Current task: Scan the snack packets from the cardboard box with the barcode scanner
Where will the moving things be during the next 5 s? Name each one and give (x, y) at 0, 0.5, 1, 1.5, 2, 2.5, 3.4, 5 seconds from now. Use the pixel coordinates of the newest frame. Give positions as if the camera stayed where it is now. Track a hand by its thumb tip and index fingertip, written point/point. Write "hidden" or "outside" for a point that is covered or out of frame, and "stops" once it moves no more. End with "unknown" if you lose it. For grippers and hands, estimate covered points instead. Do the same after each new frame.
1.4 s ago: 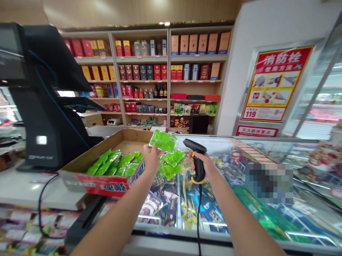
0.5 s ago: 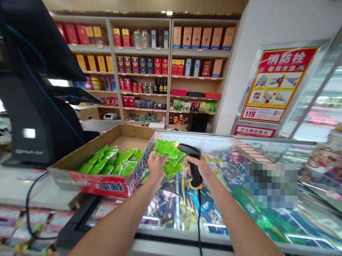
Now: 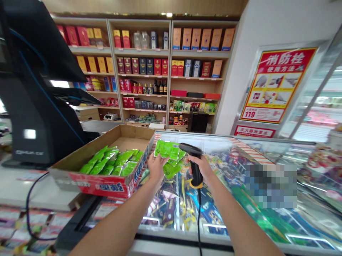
black and yellow barcode scanner: (194, 164) (204, 158) (204, 158) (202, 159) (201, 160) (192, 166) (201, 162) (202, 159)
green snack packet: (167, 150) (180, 172) (178, 200) stops
green snack packet: hidden hidden hidden hidden (164, 151) (162, 157) (170, 159) (179, 183)
left hand: (163, 152)/(159, 153) (172, 164)/(173, 162) (153, 147)/(151, 148) (134, 143)/(128, 145) (168, 145)/(168, 150) (167, 155)/(173, 159) (173, 160)/(174, 163) (141, 153)/(135, 149)
right hand: (188, 156)/(188, 160) (200, 149)/(198, 153) (200, 149)/(197, 153) (198, 150)/(194, 155) (196, 152)/(193, 156) (184, 165)/(183, 163) (195, 154)/(193, 158) (199, 150)/(196, 154)

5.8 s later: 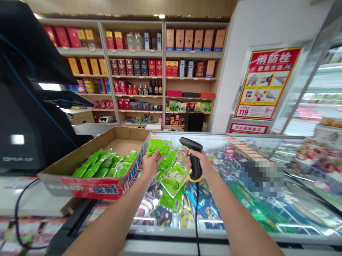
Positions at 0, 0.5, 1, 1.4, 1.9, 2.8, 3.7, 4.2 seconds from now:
black and yellow barcode scanner: (194, 158) (187, 163) (189, 162) (196, 155) (198, 154) (197, 153) (187, 166) (184, 168)
green snack packet: (159, 147) (156, 148) (157, 149) (172, 167) (172, 174) stops
green snack packet: hidden hidden hidden hidden hidden (115, 166) (162, 146) (165, 145)
left hand: (162, 148)/(158, 150) (161, 151)/(157, 154) (162, 151)/(159, 153) (173, 162)/(168, 162) (161, 154)/(160, 149) (121, 172)/(119, 166) (158, 148)/(158, 150) (161, 147)/(160, 151)
right hand: (189, 150)/(187, 154) (180, 157)/(181, 161) (182, 154)/(182, 160) (192, 148)/(191, 151) (194, 146)/(193, 150) (194, 146)/(193, 150) (178, 161)/(179, 162) (175, 163)/(178, 167)

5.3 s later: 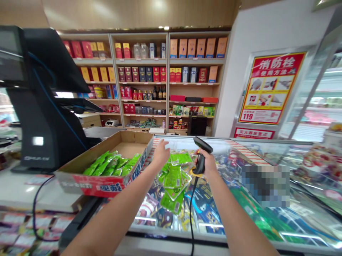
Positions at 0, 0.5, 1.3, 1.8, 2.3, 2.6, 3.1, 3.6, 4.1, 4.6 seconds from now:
black and yellow barcode scanner: (201, 155) (199, 156) (197, 157) (192, 162) (190, 164) (190, 163) (194, 160) stops
green snack packet: (172, 201) (172, 201) (172, 201) (172, 201) (172, 201) (172, 201) (172, 201) (172, 204) (173, 188) (172, 187)
green snack packet: (175, 190) (175, 190) (175, 190) (175, 190) (175, 190) (175, 190) (175, 190) (176, 187) (179, 175) (179, 175)
green snack packet: hidden (131, 160) (147, 132) (166, 151) (163, 151) (164, 152) (165, 160) (167, 158) (171, 152) (169, 153)
left hand: (168, 149)/(169, 143) (140, 158)/(136, 158) (144, 131)/(145, 131) (168, 154)/(164, 151) (168, 156)/(164, 153) (168, 156)/(165, 153) (162, 159)/(163, 154) (179, 168)/(167, 157) (181, 161)/(170, 150) (144, 148)/(143, 147)
right hand: (198, 148)/(197, 153) (196, 150)/(195, 154) (194, 151)/(192, 154) (185, 158)/(185, 162) (182, 162)/(184, 165) (183, 160)/(185, 164) (189, 154)/(188, 159) (189, 154)/(188, 158) stops

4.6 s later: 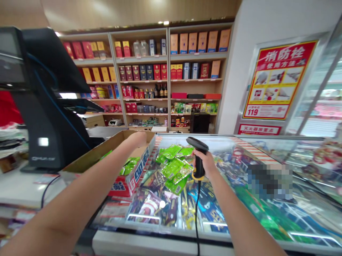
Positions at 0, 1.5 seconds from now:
left hand: (146, 146)/(145, 146) (165, 157)/(161, 154)
right hand: (193, 150)/(193, 154) (187, 156)/(187, 161)

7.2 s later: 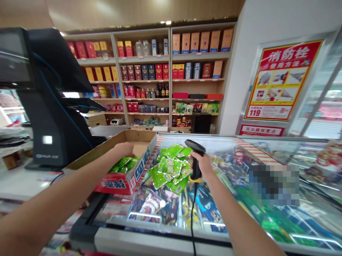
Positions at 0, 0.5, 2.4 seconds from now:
black and yellow barcode scanner: (196, 158) (196, 158) (187, 170)
green snack packet: (124, 161) (125, 150) hidden
left hand: (134, 156)/(131, 153) (126, 143)/(127, 144) unknown
right hand: (190, 152)/(191, 156) (190, 151)/(191, 157) (180, 164)/(180, 168)

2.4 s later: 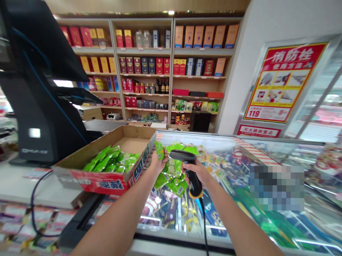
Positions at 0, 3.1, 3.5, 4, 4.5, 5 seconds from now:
black and yellow barcode scanner: (190, 171) (196, 161) (195, 162) (196, 162) (194, 164) (194, 165)
green snack packet: hidden (142, 157) (139, 138) (165, 146) (166, 149) (166, 150)
right hand: (183, 164)/(183, 169) (189, 155)/(190, 160) (188, 156)/(189, 160) (190, 155)/(190, 160) (187, 158)/(187, 162) (187, 159)/(188, 165)

